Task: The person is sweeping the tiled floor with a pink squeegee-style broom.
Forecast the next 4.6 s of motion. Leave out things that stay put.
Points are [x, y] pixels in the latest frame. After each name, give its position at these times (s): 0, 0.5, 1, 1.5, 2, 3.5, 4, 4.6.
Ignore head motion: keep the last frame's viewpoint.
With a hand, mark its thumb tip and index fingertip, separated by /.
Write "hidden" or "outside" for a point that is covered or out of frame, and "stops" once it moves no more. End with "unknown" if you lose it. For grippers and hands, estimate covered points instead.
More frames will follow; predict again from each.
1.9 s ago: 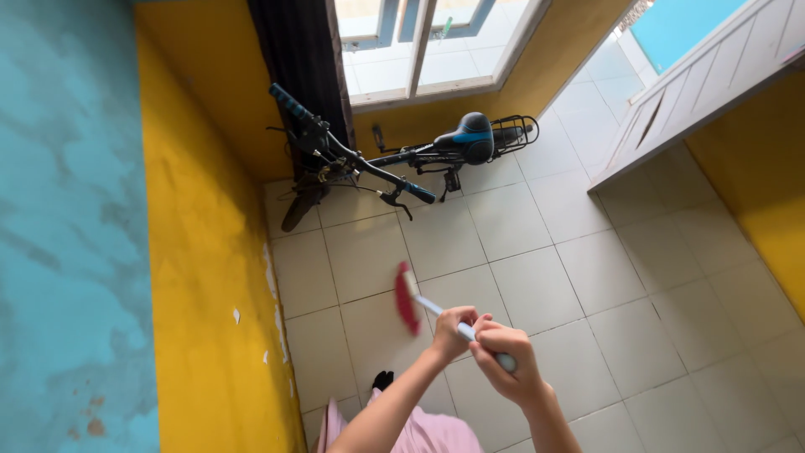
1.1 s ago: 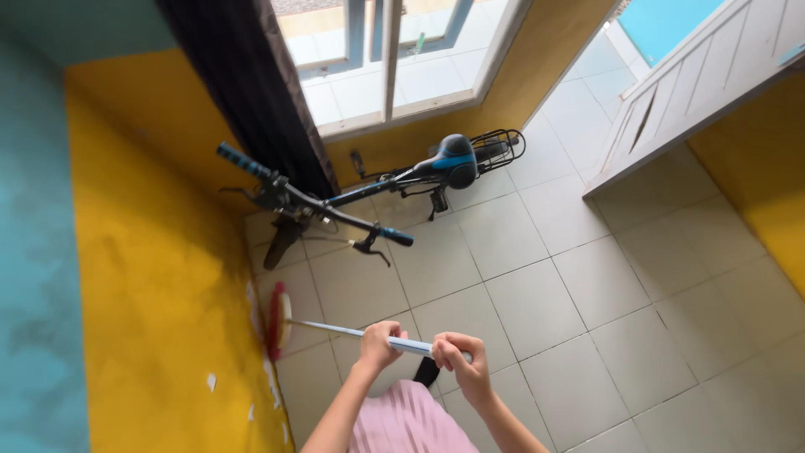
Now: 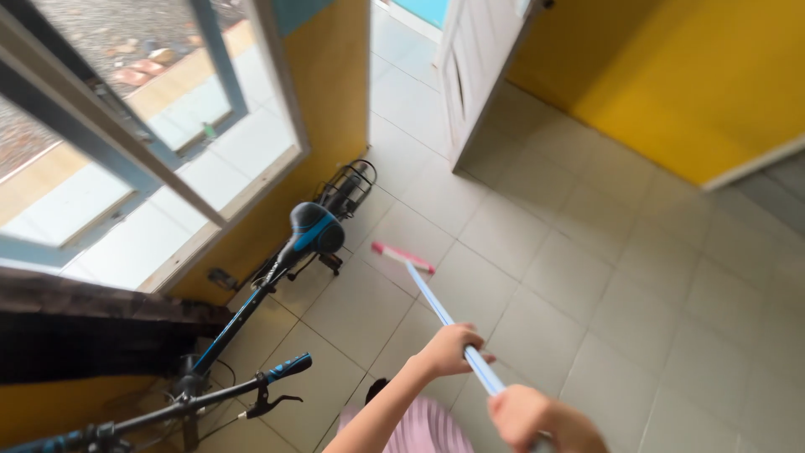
pink broom with light blue handle: [433, 302] [448, 291] [530, 294] outside [584, 301] [586, 192] [553, 161] [560, 201]
left hand: [487, 354]/[464, 352] [468, 330]/[465, 328] [573, 368]/[562, 365] outside [607, 347]/[594, 344] [616, 242]/[610, 241] [580, 204]/[576, 202] [592, 223]/[592, 221]
right hand: [501, 445]/[518, 435] [467, 357]/[478, 370] [627, 443]/outside outside [680, 372]/[675, 384] [700, 191]/[700, 205] [661, 180]/[656, 186] [645, 173]/[645, 185]

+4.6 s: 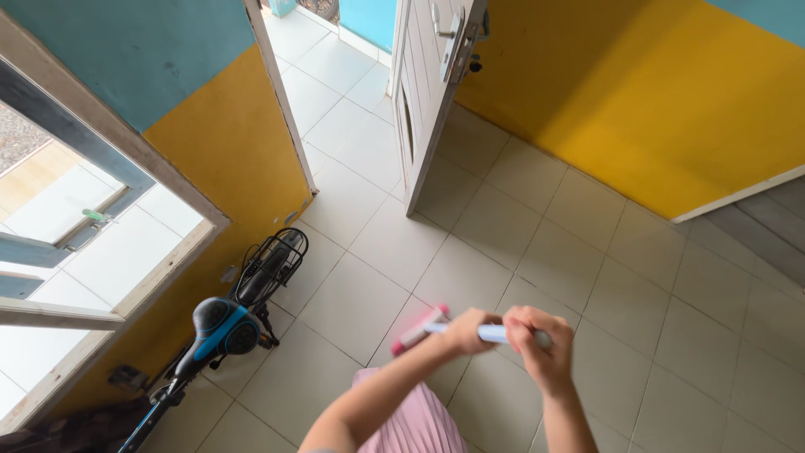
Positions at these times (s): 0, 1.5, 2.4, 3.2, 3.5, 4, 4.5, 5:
pink broom with light blue handle: [440, 328] outside [514, 397] outside outside outside outside outside
left hand: [496, 337]/[497, 333] outside [539, 443]/[532, 434] outside outside outside outside outside
right hand: [514, 322]/[516, 338] outside outside outside outside outside outside unknown

